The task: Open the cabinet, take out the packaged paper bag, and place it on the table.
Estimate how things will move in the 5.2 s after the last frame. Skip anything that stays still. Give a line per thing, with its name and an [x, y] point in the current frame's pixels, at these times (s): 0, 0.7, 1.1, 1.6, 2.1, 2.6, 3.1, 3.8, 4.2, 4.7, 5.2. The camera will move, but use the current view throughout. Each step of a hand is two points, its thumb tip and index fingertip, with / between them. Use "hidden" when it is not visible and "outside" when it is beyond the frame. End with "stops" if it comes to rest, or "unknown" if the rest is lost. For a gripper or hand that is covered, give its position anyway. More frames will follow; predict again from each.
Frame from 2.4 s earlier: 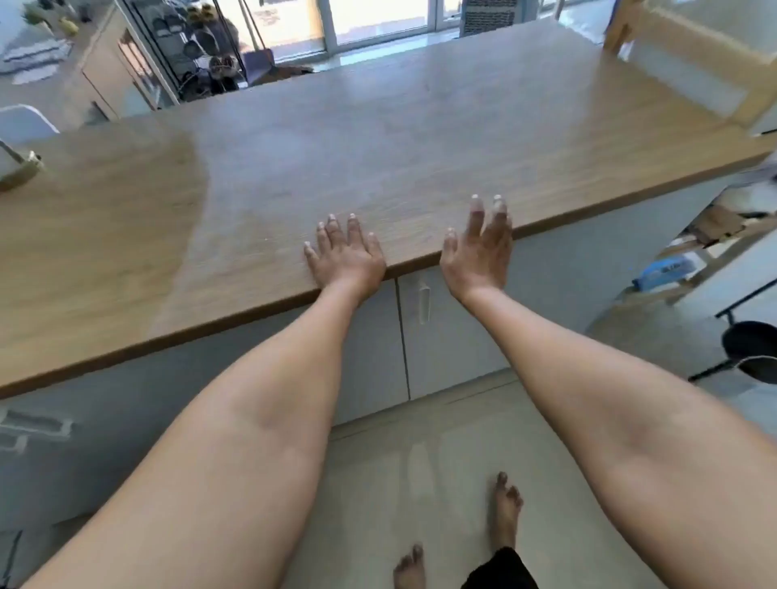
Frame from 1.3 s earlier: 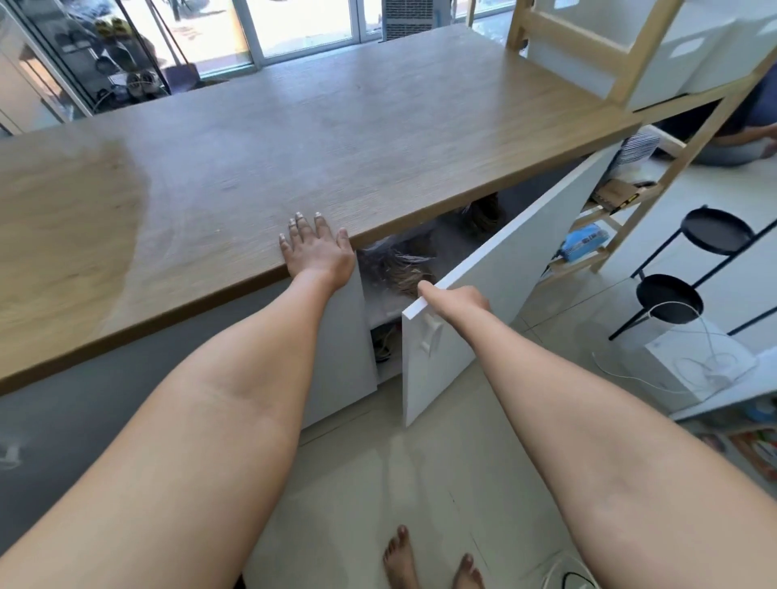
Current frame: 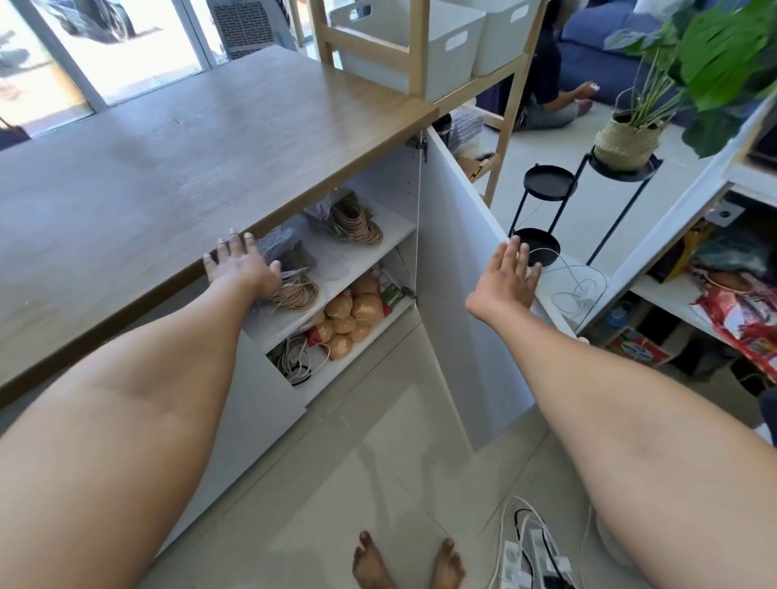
white cabinet door: [476, 298] [477, 277] stops
plastic pack of small paper bags: [342, 213] [342, 213] [342, 213] [342, 213] [342, 213] [341, 213] [341, 212] [363, 234] [381, 249] [393, 238] [378, 153]
left hand: [276, 260]/[243, 231] [339, 253]/[313, 236] [332, 237]/[313, 229] [331, 219]/[316, 227] [318, 209]/[315, 222] [325, 210]/[335, 216] [324, 209]/[326, 224] [350, 227]/[353, 237] [363, 241]/[365, 248] [373, 229]/[361, 241] [355, 137]/[342, 162]
right hand: [484, 298]/[510, 243] [419, 258]/[415, 230] [389, 230]/[391, 212] [368, 207]/[379, 212] [360, 193]/[366, 200] [356, 200]/[368, 209] [352, 196]/[355, 200] [368, 213]/[378, 232] [390, 225]/[407, 244] [414, 219]/[434, 245] [400, 107]/[433, 152]

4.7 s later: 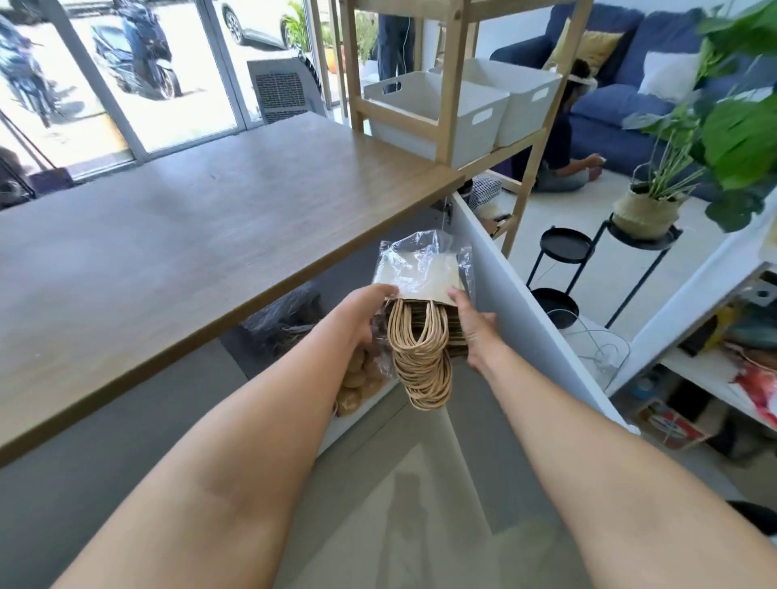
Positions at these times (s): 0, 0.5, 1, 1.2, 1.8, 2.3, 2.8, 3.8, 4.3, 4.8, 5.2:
plastic pack of small paper bags: [421, 304] [415, 222] [275, 184] [233, 186] [170, 207] [167, 208] [163, 201] [159, 217] stops
plastic pack of large paper bags: [285, 318] [285, 318] [285, 318] [285, 318] [285, 318] [285, 318] [285, 318] [285, 318] [294, 321] [314, 336] [346, 359]
left hand: [403, 294]/[387, 304] [394, 208]/[378, 229] [236, 169]/[238, 188] [190, 169]/[190, 185] [125, 179]/[127, 186] [110, 166]/[116, 202] [142, 201]/[138, 237] [272, 349]/[258, 369] [258, 332]/[263, 347] [288, 351]/[295, 359] [317, 356]/[325, 379]
right hand: [446, 287]/[463, 312] [444, 182]/[469, 221] [288, 143]/[310, 182] [236, 142]/[263, 175] [172, 158]/[197, 189] [182, 152]/[204, 180] [231, 173]/[242, 194] [331, 292]/[345, 293] [307, 290]/[327, 301] [331, 319]/[335, 326] [371, 341]/[369, 345]

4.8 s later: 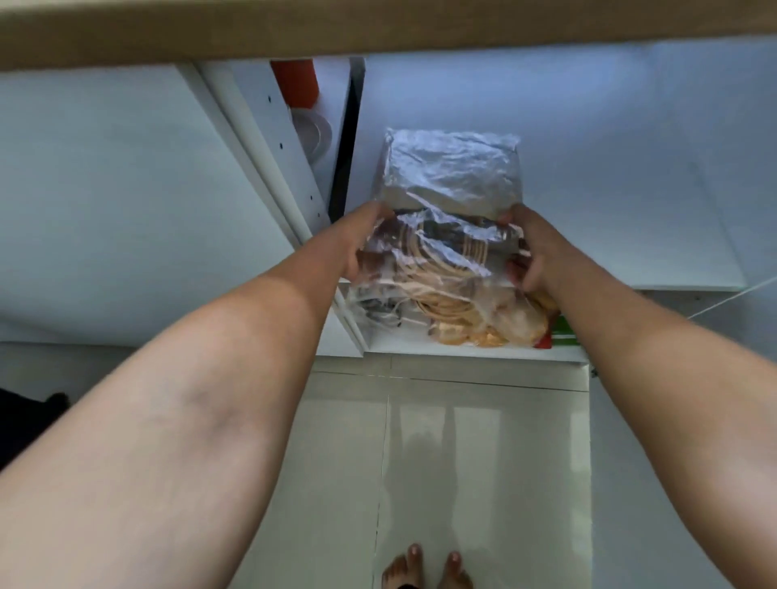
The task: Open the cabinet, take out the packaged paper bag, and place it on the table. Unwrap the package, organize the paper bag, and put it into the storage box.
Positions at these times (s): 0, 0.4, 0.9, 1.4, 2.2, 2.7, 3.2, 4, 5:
plastic pack of large paper bags: [447, 225] [463, 299] [549, 450] hidden hidden outside outside outside outside
left hand: [396, 220]/[396, 239] [419, 258]/[412, 299] [496, 331]/[486, 380] unknown
right hand: [493, 217]/[491, 234] [527, 303]/[519, 307] [663, 450]/[656, 455] unknown

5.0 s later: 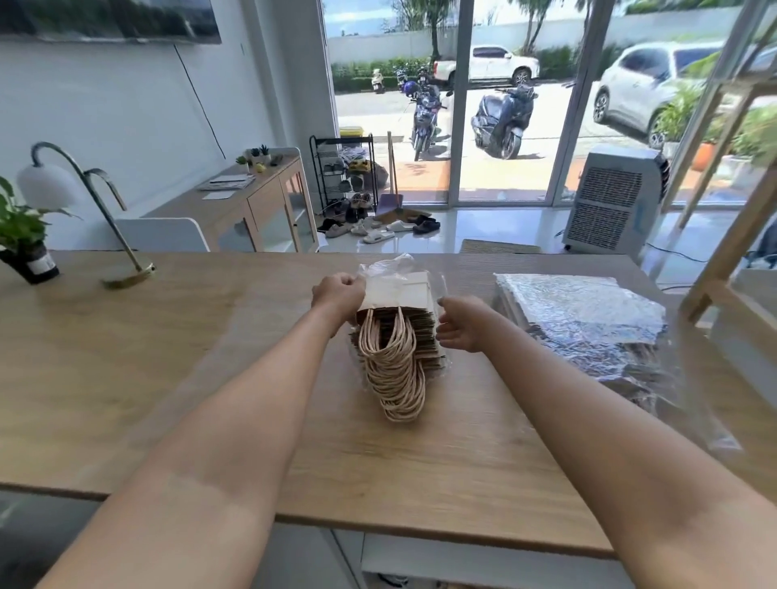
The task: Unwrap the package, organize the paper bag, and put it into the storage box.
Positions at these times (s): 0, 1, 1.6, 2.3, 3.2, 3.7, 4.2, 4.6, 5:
plastic pack of small paper bags: [396, 328] [396, 325] [398, 333] [400, 347] [401, 318] stops
stack of small brown paper bags: hidden [390, 300] [387, 303] [420, 322] [462, 479] [452, 461] [442, 461] [440, 469] [442, 467]
left hand: [363, 276]/[366, 295] [361, 276]/[368, 291] [357, 281]/[364, 292] [370, 278]/[354, 290] [431, 464]/[429, 419] [425, 481]/[420, 397] [433, 478]/[414, 408] [431, 481]/[403, 415] [434, 481]/[404, 418]
right hand: [436, 305]/[435, 323] [387, 292]/[421, 309] [391, 303]/[395, 298] [447, 336]/[457, 341] [526, 495]/[510, 429] [514, 481]/[535, 373] [494, 413]/[495, 373] [482, 439]/[482, 438] [478, 414]/[495, 436]

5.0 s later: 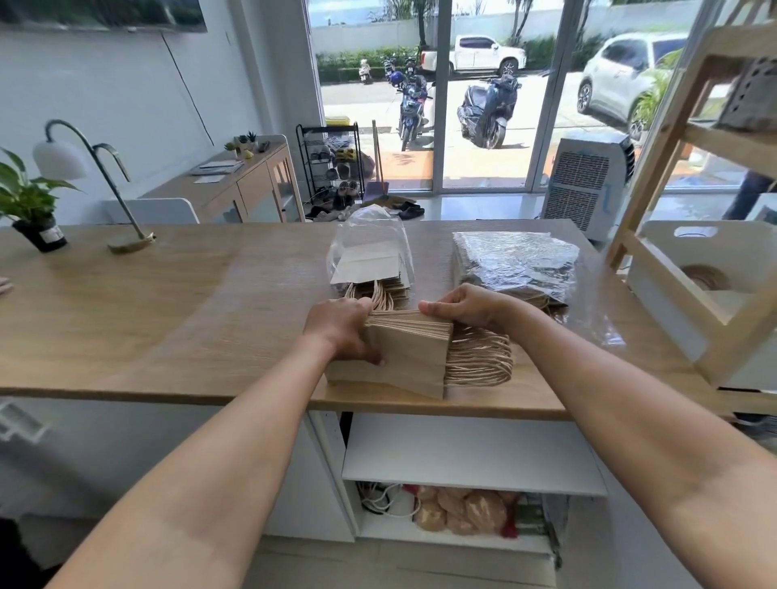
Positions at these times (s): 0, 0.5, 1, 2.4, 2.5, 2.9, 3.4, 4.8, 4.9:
stack of small brown paper bags: [392, 351] [379, 334] [397, 292] outside outside outside outside outside outside
left hand: [386, 361]/[365, 320] [375, 346]/[353, 319] [399, 308]/[385, 293] outside outside outside outside outside outside
right hand: [416, 307]/[432, 330] [443, 259]/[455, 248] [419, 301]/[424, 263] outside outside outside outside outside outside

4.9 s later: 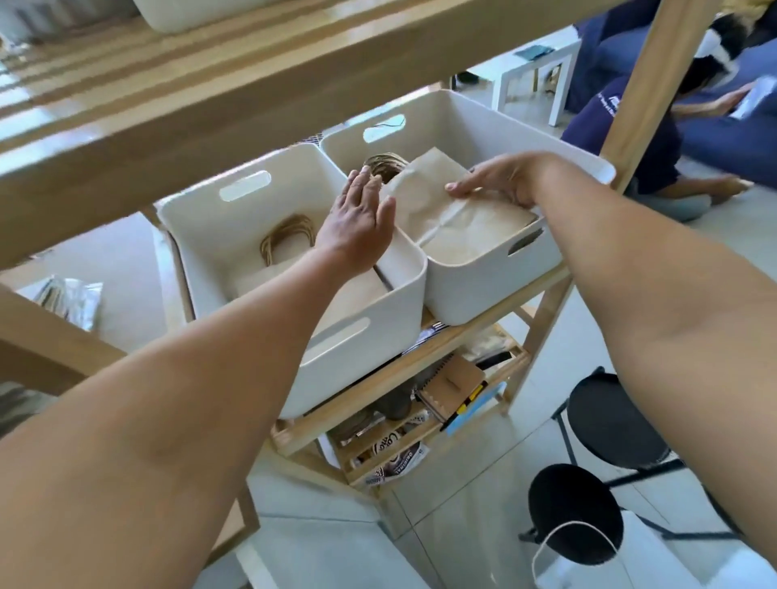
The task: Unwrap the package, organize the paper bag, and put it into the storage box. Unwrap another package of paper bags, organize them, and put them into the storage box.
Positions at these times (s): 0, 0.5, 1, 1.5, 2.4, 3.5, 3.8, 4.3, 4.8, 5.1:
plastic pack of large paper bags: [58, 304] [58, 304] [58, 304] [58, 304] [58, 304] outside [15, 394] [33, 396] [24, 401] [24, 401]
left hand: [386, 194]/[373, 173] [378, 203]/[381, 188] [399, 212]/[380, 189] [368, 401]/[368, 336] outside outside outside outside outside outside
right hand: [444, 195]/[454, 207] [440, 216]/[457, 221] [474, 194]/[486, 175] [477, 368]/[497, 310] outside/[53, 463] outside outside outside outside outside

